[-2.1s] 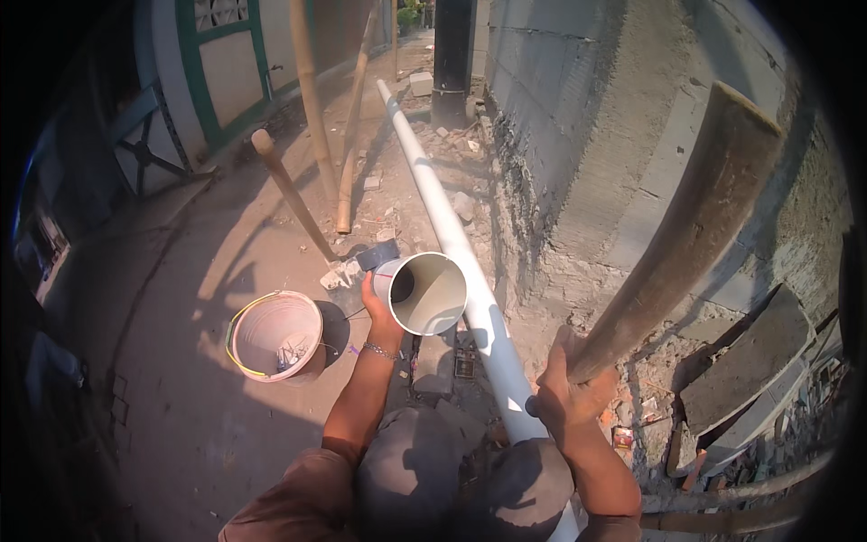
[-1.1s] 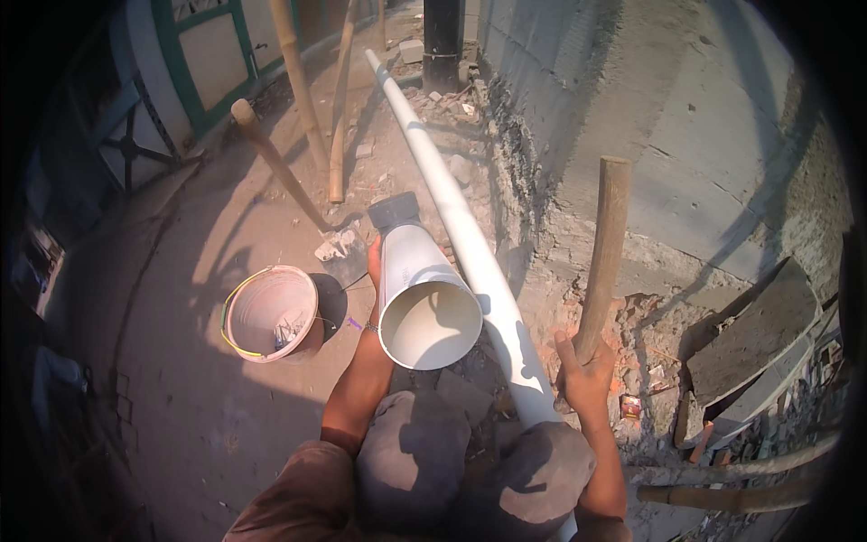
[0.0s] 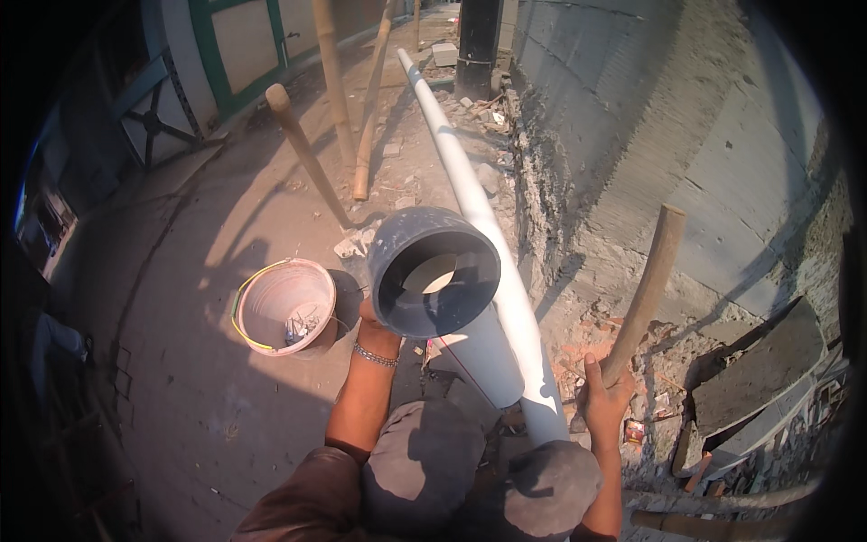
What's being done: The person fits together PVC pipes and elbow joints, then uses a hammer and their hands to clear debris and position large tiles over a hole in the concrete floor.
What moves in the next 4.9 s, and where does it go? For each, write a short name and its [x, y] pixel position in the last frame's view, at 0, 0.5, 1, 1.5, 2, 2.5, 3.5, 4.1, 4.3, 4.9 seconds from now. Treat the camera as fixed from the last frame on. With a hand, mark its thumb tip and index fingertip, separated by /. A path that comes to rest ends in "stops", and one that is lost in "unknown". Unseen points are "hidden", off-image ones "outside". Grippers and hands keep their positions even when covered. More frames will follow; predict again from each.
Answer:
short white PVC pipe with gray elbow: [461, 314] [441, 275] [409, 227] [402, 248] [402, 275] [379, 268] [451, 312] [549, 335] [594, 361] [600, 375]
wooden stick: [646, 301] [625, 295] [755, 370] [404, 269] [441, 219] [381, 238] hidden hidden hidden [479, 383]
gray PVC elbow joint: hidden hidden [460, 289] [460, 289] [460, 289] [460, 289] [460, 289] [460, 289] [460, 289] [433, 273]
left hand: [400, 308]/[410, 239] [368, 222]/[377, 218] [337, 249]/[358, 233] [352, 254]/[370, 240] [358, 261]/[382, 246] [357, 255]/[378, 239] [394, 241]/[426, 237] [481, 342]/[478, 286] [518, 409]/[531, 353] [419, 266]/[408, 269]
right hand: [587, 357]/[592, 376] [590, 359]/[591, 370] [707, 397]/[690, 338] [461, 386]/[487, 344] [483, 373]/[509, 352] [469, 380]/[495, 352] [489, 389]/[487, 385] [635, 361]/[613, 339] [621, 377]/[608, 351] [611, 392]/[600, 379]

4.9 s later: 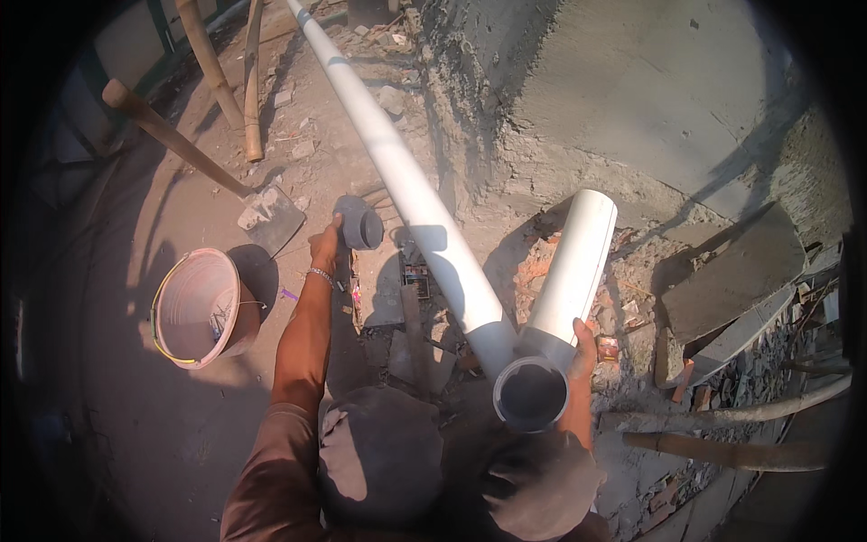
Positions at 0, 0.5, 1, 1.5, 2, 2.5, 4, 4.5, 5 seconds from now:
short white PVC pipe with gray elbow: [562, 305] [606, 319] [538, 324] [520, 316] [529, 314] [560, 374] [604, 355] [596, 343] [610, 300]
gray PVC elbow joint: [358, 224] [365, 240] [357, 187] [374, 169] [385, 184] [466, 230] [461, 242] [467, 244] [476, 248]
left hand: [340, 219]/[331, 225] [351, 226]/[364, 225] [331, 182]/[345, 173] [364, 176]/[382, 159] [384, 179]/[393, 173] [455, 222]/[466, 218] [465, 238]/[470, 232] [472, 243]/[473, 233] [483, 252]/[477, 233]
right hand: [579, 323]/[564, 308] [627, 338]/[607, 317] [592, 343]/[545, 315] [571, 353]/[541, 281] [566, 354]/[547, 281] [635, 408]/[589, 380] [652, 413]/[631, 396] [589, 399]/[628, 388] [602, 357]/[638, 348]

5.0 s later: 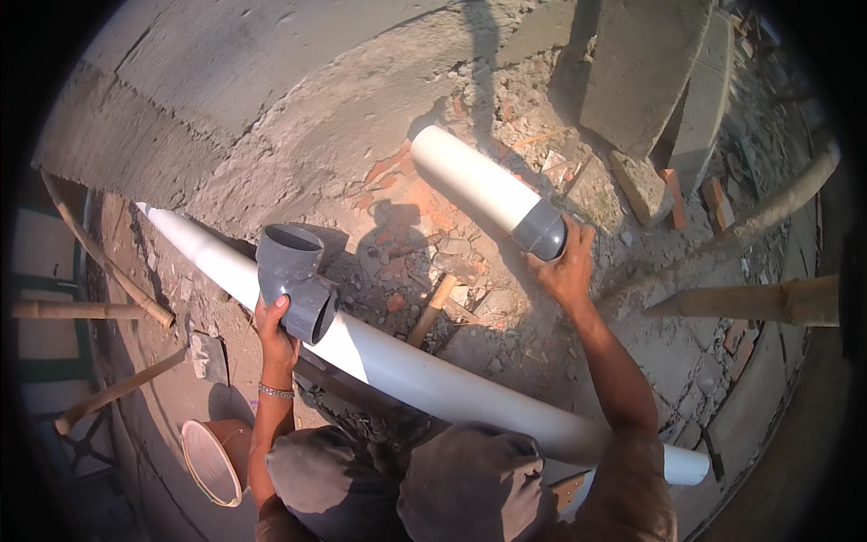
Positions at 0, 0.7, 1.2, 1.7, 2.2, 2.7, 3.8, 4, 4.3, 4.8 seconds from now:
short white PVC pipe with gray elbow: [488, 190] [475, 173] [473, 174] [449, 157] [450, 158] [454, 156] [448, 147] [445, 148] [471, 168] [614, 204]
gray PVC elbow joint: [295, 280] [298, 282] [297, 282] [302, 279] [307, 280] [308, 289] [300, 288] [297, 292] [293, 289] [363, 332]
left hand: [281, 297]/[283, 269] [284, 297]/[285, 270] [284, 298]/[284, 270] [288, 294]/[285, 264] [297, 293]/[288, 261] [301, 297]/[290, 267] [291, 306]/[285, 273] [289, 309]/[282, 277] [283, 307]/[276, 269] [351, 346]/[351, 278]
right hand: [528, 257]/[565, 215] [506, 229]/[543, 190] [501, 230]/[539, 191] [456, 196]/[487, 155] [452, 197]/[487, 151] [460, 196]/[480, 159] [447, 178]/[471, 148] [446, 183]/[473, 150] [490, 219]/[509, 192] [631, 367]/[639, 308]

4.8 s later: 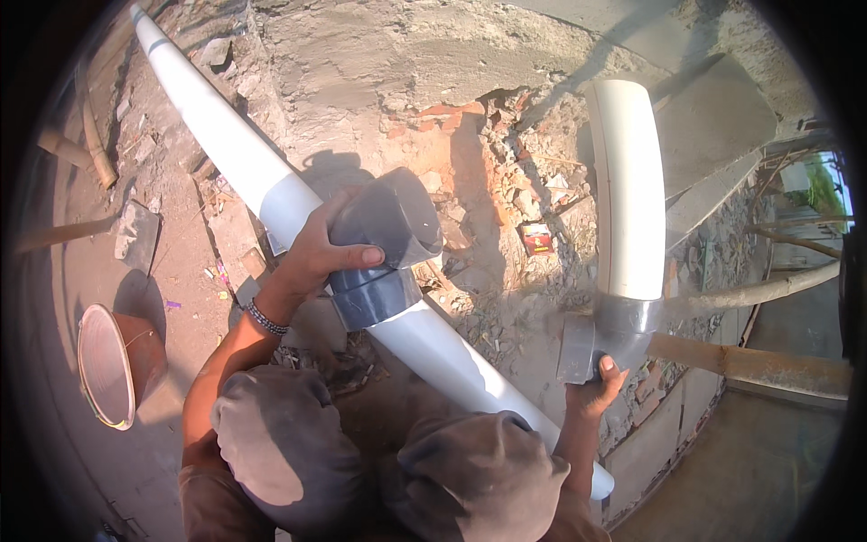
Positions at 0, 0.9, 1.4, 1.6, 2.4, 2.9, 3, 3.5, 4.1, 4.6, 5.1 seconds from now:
short white PVC pipe with gray elbow: [627, 230] [610, 189] [620, 193] [605, 197] [610, 203] [624, 209] [627, 210] [626, 210] [588, 199] [576, 182] [572, 187]
gray PVC elbow joint: [382, 248] [398, 304] [397, 309] [394, 314] [398, 313] [408, 312] [407, 314] [405, 314] [391, 316] stops
left hand: [378, 255]/[381, 190] [404, 319]/[414, 234] [405, 320]/[426, 245] [404, 321]/[429, 250] [398, 320]/[429, 245] [392, 318]/[419, 245] [392, 318]/[420, 245] [393, 318]/[418, 245] [403, 317]/[419, 254] [405, 319]/[425, 254] [405, 322]/[428, 253]
right hand: [607, 358]/[613, 317] [576, 309]/[576, 256] [589, 306]/[585, 253] [589, 307]/[580, 250] [574, 305]/[568, 257] [568, 305]/[566, 261] [569, 304]/[565, 261] [566, 303]/[561, 261] [574, 306]/[563, 254] stops

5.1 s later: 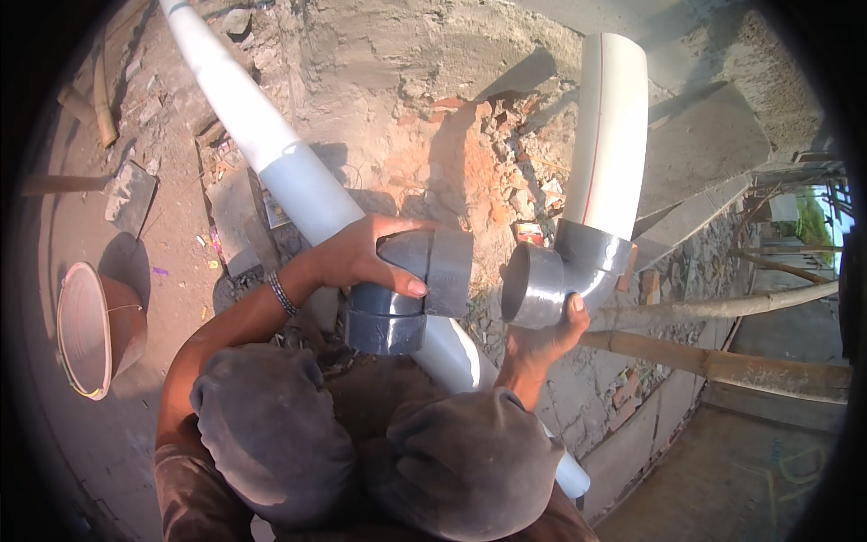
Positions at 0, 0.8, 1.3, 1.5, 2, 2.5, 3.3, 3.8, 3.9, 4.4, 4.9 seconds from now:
short white PVC pipe with gray elbow: [603, 176] [617, 202] [620, 214] [620, 209] [298, 188] [197, 271] [141, 284] stops
gray PVC elbow joint: [410, 287] [417, 283] [425, 285] [400, 280] [196, 285] [177, 304] [144, 358] stops
long white PVC pipe: [320, 210] [320, 210] [320, 210] [320, 210] [320, 210] [320, 210] [320, 210] [218, 137] [219, 141] [234, 111] [229, 109]
left hand: [416, 297]/[440, 235] [416, 290]/[441, 233] [414, 288]/[437, 228] [382, 280]/[408, 230] [168, 277]/[183, 265] [163, 296]/[152, 300] [277, 253]/[253, 238] [287, 201]/[258, 186] [290, 190]/[260, 183] [276, 137]/[279, 141] [289, 178]/[289, 170]
right hand: [578, 296]/[568, 250] [565, 296]/[558, 254] [561, 294]/[550, 259] [559, 304]/[557, 257] [361, 290]/[358, 227] [234, 301]/[249, 301] [422, 372]/[433, 302] [295, 245]/[309, 191] [321, 277]/[329, 211] [493, 426]/[503, 399] [498, 443]/[511, 405]

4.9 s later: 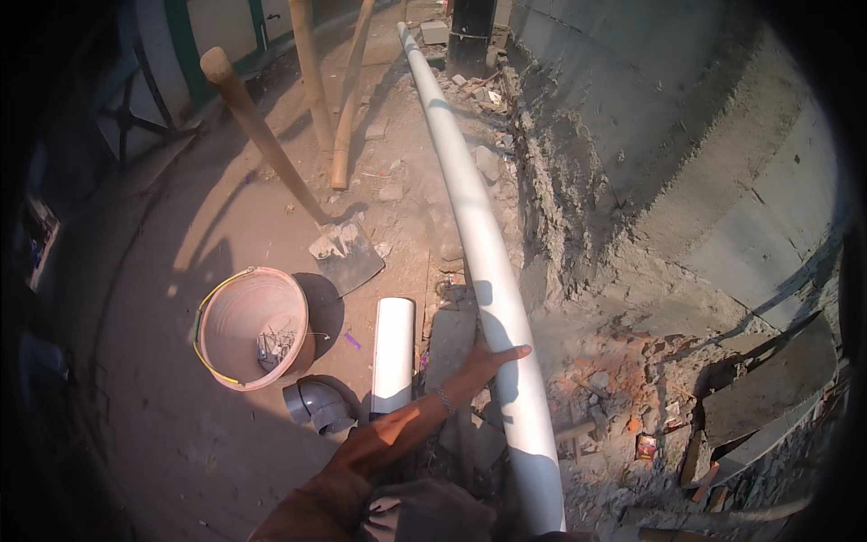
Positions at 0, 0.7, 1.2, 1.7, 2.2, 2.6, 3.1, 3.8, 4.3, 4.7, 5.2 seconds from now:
long white PVC pipe: [485, 257] [498, 288] [483, 282] [454, 339] [380, 290] stops
hammer with wooden handle: [576, 431] [576, 431] [576, 431] [576, 431] [571, 427] [564, 457] stops
left hand: [524, 351]/[514, 338] [498, 254]/[487, 246] [505, 316]/[498, 314] [465, 301]/[444, 295] [446, 343]/[445, 299] [516, 402]/[523, 374] [490, 401]/[499, 377] [488, 421]/[493, 403] [482, 420]/[486, 401] [481, 421]/[482, 402] [478, 417]/[478, 398]
right hand: outside [527, 477]/[534, 447] [490, 349]/[510, 323] [465, 470]/[495, 419] [530, 428]/[555, 422] [551, 468]/[566, 464] [633, 501]/[635, 526] [579, 470]/[602, 469] [617, 483]/[622, 474] [611, 431]/[641, 417] [603, 414]/[623, 419]

